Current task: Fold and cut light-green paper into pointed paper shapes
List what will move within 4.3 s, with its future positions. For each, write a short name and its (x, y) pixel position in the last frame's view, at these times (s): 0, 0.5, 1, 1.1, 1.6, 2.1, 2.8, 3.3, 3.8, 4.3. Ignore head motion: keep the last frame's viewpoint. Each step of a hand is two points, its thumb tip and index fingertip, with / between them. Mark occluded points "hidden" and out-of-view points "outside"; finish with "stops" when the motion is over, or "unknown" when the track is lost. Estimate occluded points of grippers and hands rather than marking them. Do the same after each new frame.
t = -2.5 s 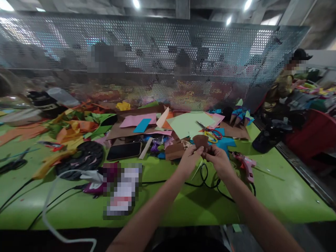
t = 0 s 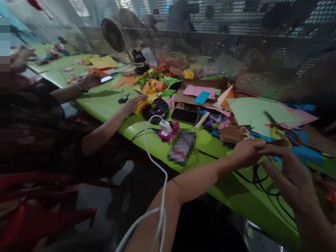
brown paper cone: hidden hidden hidden (268, 133) (272, 141) (272, 143) (273, 142) (272, 141) (273, 142) (278, 140)
right hand: (262, 159)/(260, 151) (184, 161)/(185, 162) (251, 140)/(250, 135) (285, 137)/(284, 132) (280, 143)/(282, 140) (273, 146)/(274, 145) (274, 144)/(274, 145) (274, 145)/(276, 142) (270, 145)/(272, 147) (274, 143)/(277, 147)

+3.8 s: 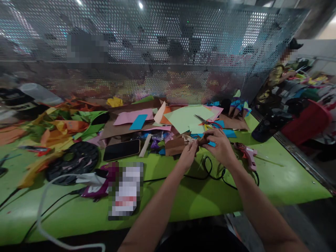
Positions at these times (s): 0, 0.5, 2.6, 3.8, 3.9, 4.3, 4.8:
brown paper cone: (202, 141) (203, 139) (193, 135) (195, 135) stops
scissors with yellow and red handles: (206, 123) (206, 123) (217, 138) (211, 149) (211, 149) (212, 149) (216, 150)
left hand: (199, 139)/(198, 149) (197, 137)/(198, 150) (194, 138)/(191, 140) (196, 139)/(192, 140) stops
right hand: (202, 144)/(203, 145) (202, 142)/(205, 144) (215, 142)/(211, 134) (205, 155)/(204, 147) (205, 155)/(205, 147) (206, 155)/(206, 147) (211, 156)/(211, 150)

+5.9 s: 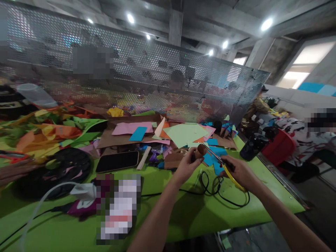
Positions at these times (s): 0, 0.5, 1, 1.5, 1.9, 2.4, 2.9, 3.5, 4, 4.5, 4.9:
brown paper cone: (200, 151) (200, 152) (201, 154) (202, 155) (203, 156) (201, 153) (197, 150) (200, 152) (204, 155) (206, 155) (208, 154)
scissors with yellow and red handles: (223, 163) (225, 166) (228, 166) (229, 166) (230, 167) (220, 156) (201, 142) stops
right hand: (218, 173)/(218, 162) (220, 173)/(219, 164) (226, 175)/(223, 163) (227, 176)/(225, 165) (227, 176)/(225, 167) (217, 155)/(216, 150) (203, 143)/(202, 139) (200, 154)/(200, 153) (203, 159)/(202, 157) (203, 159)/(204, 158) (205, 156)/(204, 154)

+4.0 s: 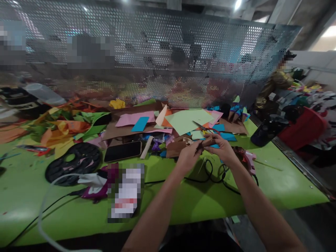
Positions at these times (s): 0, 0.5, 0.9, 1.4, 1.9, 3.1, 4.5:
left hand: (202, 149)/(204, 141) (201, 150)/(204, 145) (202, 148)/(203, 142) (200, 148)/(203, 143) (199, 145)/(201, 144) (200, 143)/(199, 150) (201, 144)/(200, 152)
right hand: (204, 148)/(204, 146) (204, 148)/(205, 147) (206, 144)/(206, 142) (206, 144)/(206, 144) (208, 142)/(208, 143) (206, 144)/(205, 143) (206, 143)/(211, 144)

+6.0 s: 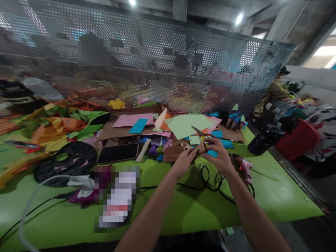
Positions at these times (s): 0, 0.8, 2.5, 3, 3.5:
right hand: (201, 154)/(203, 152) (203, 152)/(206, 151) outside outside (259, 145)/(275, 135)

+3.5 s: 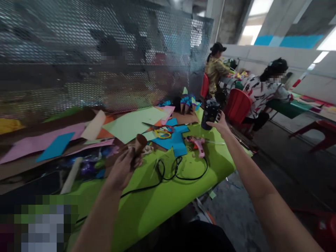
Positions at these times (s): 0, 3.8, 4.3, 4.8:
brown paper cone: (139, 146) hidden (129, 146) (95, 174)
black drinking bottle: (211, 115) hidden (199, 132) (199, 132)

